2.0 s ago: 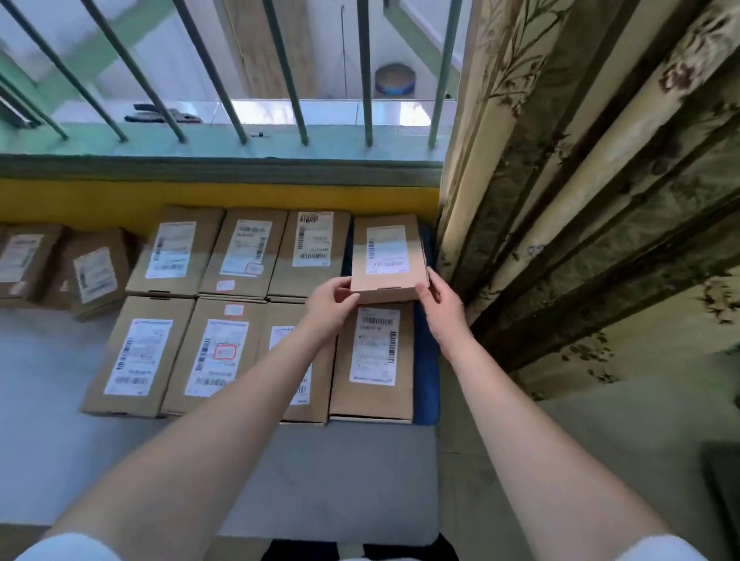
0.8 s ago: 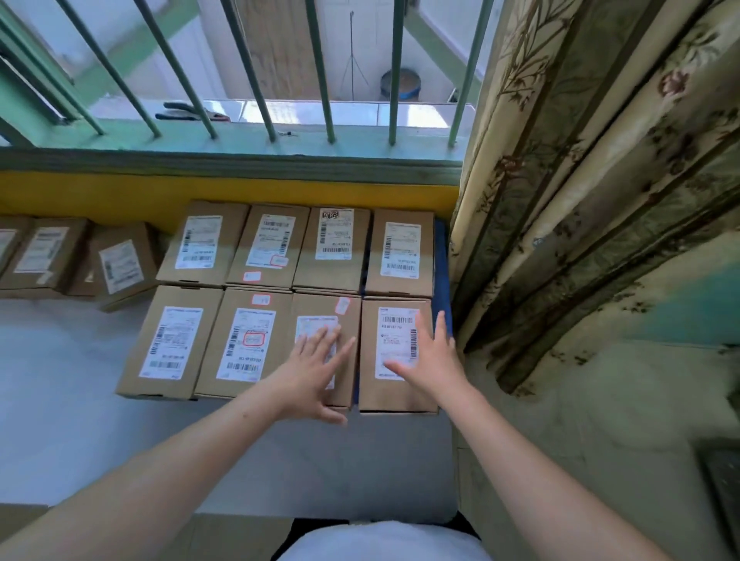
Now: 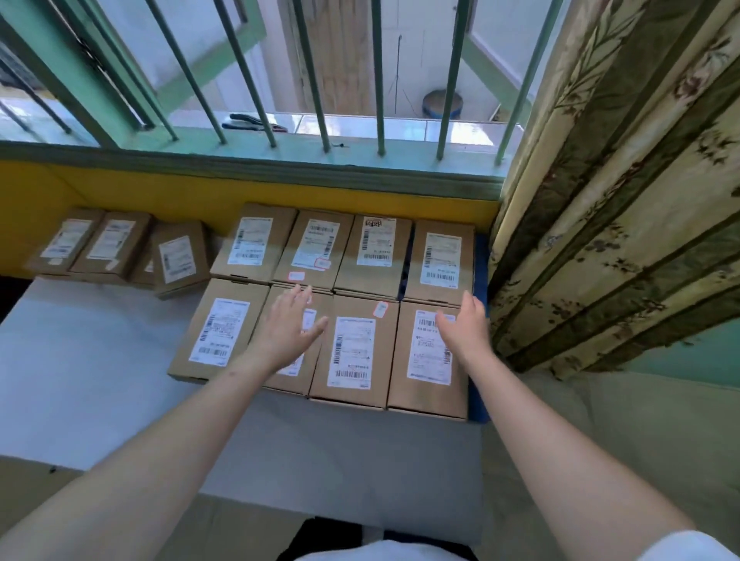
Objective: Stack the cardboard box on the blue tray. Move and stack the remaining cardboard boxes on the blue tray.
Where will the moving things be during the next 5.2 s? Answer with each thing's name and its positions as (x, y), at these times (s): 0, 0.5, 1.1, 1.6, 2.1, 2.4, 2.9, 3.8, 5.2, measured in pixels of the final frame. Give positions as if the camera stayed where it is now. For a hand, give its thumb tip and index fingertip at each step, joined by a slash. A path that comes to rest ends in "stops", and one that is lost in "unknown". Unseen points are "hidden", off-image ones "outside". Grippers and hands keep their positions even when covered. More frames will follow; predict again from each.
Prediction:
cardboard box with white shipping label: (179, 258) (179, 258) (179, 258) (179, 258) (179, 258) (179, 258) (179, 259) (217, 231) (252, 234)
cardboard box with white shipping label: (145, 266) (145, 266) (145, 266) (145, 266) (145, 266) (145, 266) (145, 266) (145, 266) (158, 250)
left hand: (325, 316)/(306, 284) (254, 271)/(224, 256) (238, 271)/(211, 258) (238, 313)/(206, 286) (203, 290)/(171, 263) (124, 277)/(96, 260) (129, 287)/(126, 280) (161, 258)/(172, 246) (144, 278)/(134, 270)
right hand: (437, 313)/(458, 301) (425, 296)/(456, 274) (427, 301)/(469, 285) (429, 335)/(463, 338) (325, 274)/(362, 255) (204, 247)/(240, 224) (173, 267)/(204, 258) (210, 266)/(227, 257) (161, 270)/(187, 268)

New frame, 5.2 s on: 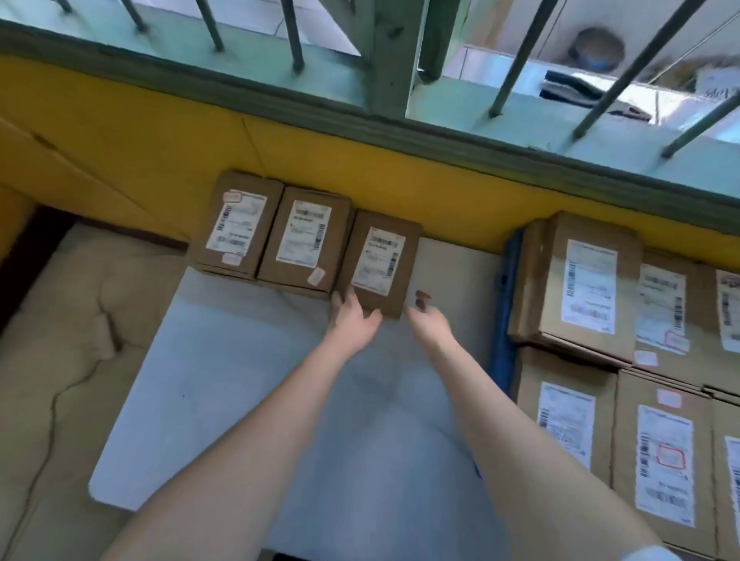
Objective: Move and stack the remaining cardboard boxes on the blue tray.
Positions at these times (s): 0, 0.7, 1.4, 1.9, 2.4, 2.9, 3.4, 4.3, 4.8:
cardboard box with white shipping label: (379, 263) (394, 279) (576, 455) (578, 432) stops
cardboard box with label and one pink sticker: (304, 236) (304, 236) (304, 236) (304, 236) (304, 236) (304, 237) (374, 227) (706, 313) (690, 309)
left hand: (376, 308)/(343, 287) (388, 330)/(365, 314) (549, 517)/(534, 503) (456, 418)/(429, 376) (257, 284)/(250, 268) (268, 283)/(269, 271) (327, 302)/(318, 272) (721, 410)/(688, 401) (694, 400)/(700, 409)
right hand: (404, 302)/(418, 293) (434, 315)/(432, 308) (642, 541)/(632, 535) (605, 430)/(615, 397) (318, 292)/(338, 268) (311, 288)/(335, 275) (393, 311)/(411, 278) outside outside

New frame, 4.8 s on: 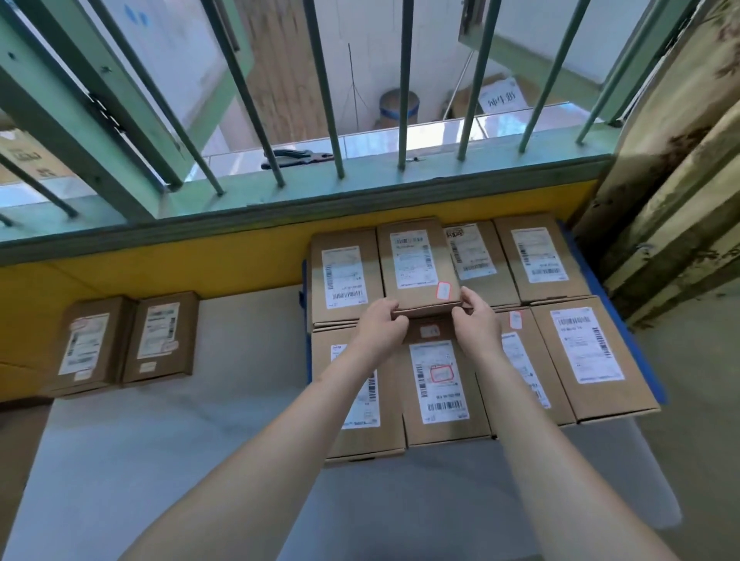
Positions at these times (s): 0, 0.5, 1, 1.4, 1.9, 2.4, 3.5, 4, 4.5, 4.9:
cardboard box with label and two pink stickers: (160, 334) (160, 334) (160, 334) (160, 334) (161, 342) (176, 341) (452, 382) (439, 374) stops
left hand: (397, 323)/(400, 327) (345, 308)/(335, 286) (142, 365)/(139, 351) (112, 385)/(112, 381) (126, 390)/(126, 390) (118, 375)/(115, 380) (433, 440)/(432, 451) (413, 432)/(398, 401) (221, 385)/(203, 363) (17, 411)/(17, 402)
right hand: (456, 307)/(458, 288) (394, 269)/(407, 254) (150, 285)/(179, 262) (124, 319)/(149, 304) (170, 310)/(184, 289) (191, 301)/(207, 289) (496, 412)/(492, 378) (478, 401)/(479, 379) (251, 304)/(275, 264) (47, 350)/(91, 326)

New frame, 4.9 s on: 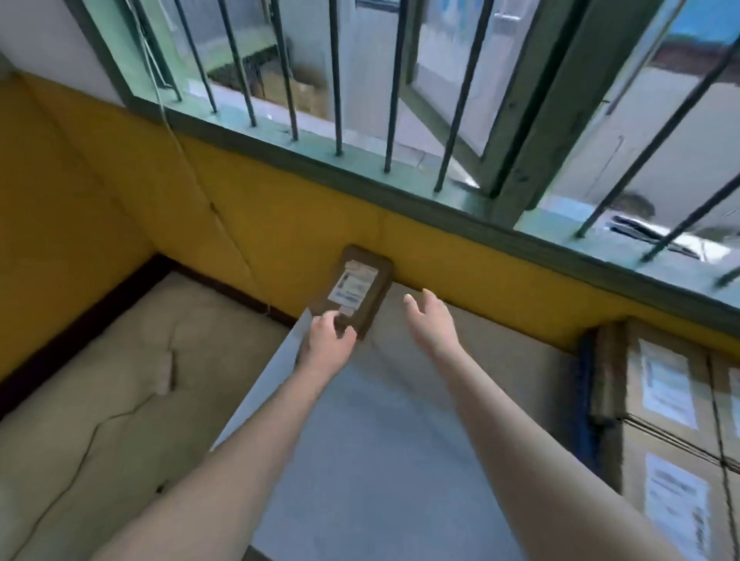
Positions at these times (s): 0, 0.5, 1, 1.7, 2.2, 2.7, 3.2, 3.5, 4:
cardboard box with label and two red-edged stickers: (353, 287) (352, 284) (382, 274) outside outside outside outside outside outside
left hand: (350, 325)/(339, 314) (317, 299)/(301, 295) (348, 283)/(343, 276) outside outside outside outside outside (413, 476)/(381, 419)
right hand: (407, 294)/(425, 289) (363, 282)/(376, 276) (400, 280)/(411, 274) outside outside outside outside outside (479, 362)/(504, 335)

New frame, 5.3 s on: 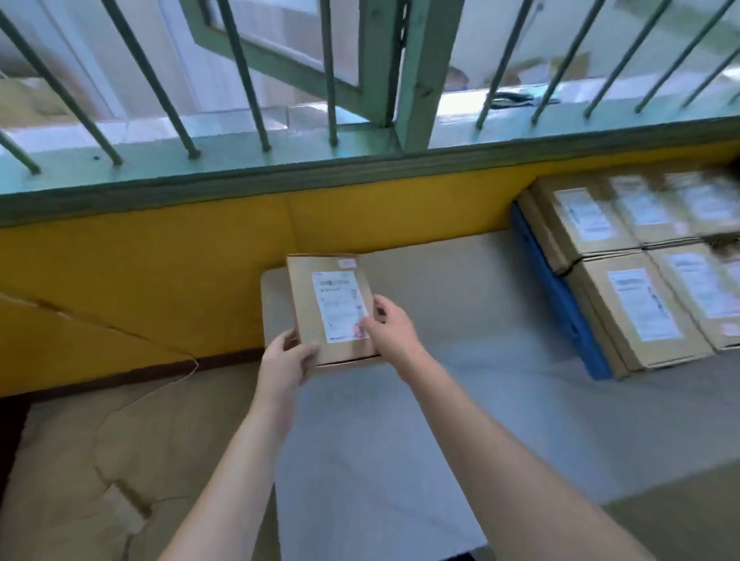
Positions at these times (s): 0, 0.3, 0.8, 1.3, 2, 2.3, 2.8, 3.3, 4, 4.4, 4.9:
cardboard box with label and red-edged corner stickers: (335, 308) (486, 294) outside outside outside outside outside outside stops
left hand: (319, 346)/(310, 329) (478, 351)/(465, 324) outside outside outside outside outside (676, 375)/(642, 302) (647, 308)/(585, 312) (646, 308)/(593, 314) (596, 256)/(549, 262)
right hand: (364, 327)/(363, 310) (539, 330)/(534, 304) outside outside outside outside outside outside outside outside outside

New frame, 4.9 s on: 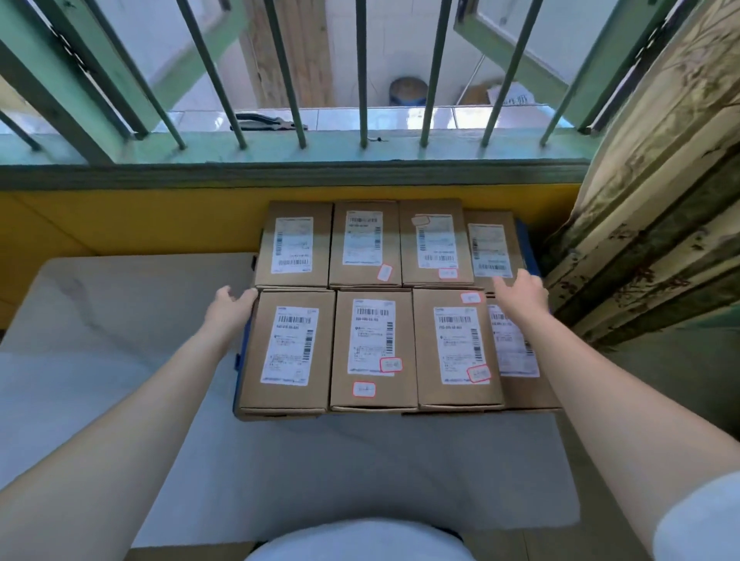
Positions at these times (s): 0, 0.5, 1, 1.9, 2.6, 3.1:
left hand: (254, 289)/(228, 289) (278, 275)/(265, 286) (276, 272)/(267, 278) (269, 319)/(237, 313) (353, 436)/(354, 354) (354, 420)/(356, 344)
right hand: (496, 278)/(511, 281) (496, 270)/(517, 277) (452, 244)/(466, 263) (483, 317)/(495, 328) (429, 425)/(430, 349) (424, 421)/(430, 345)

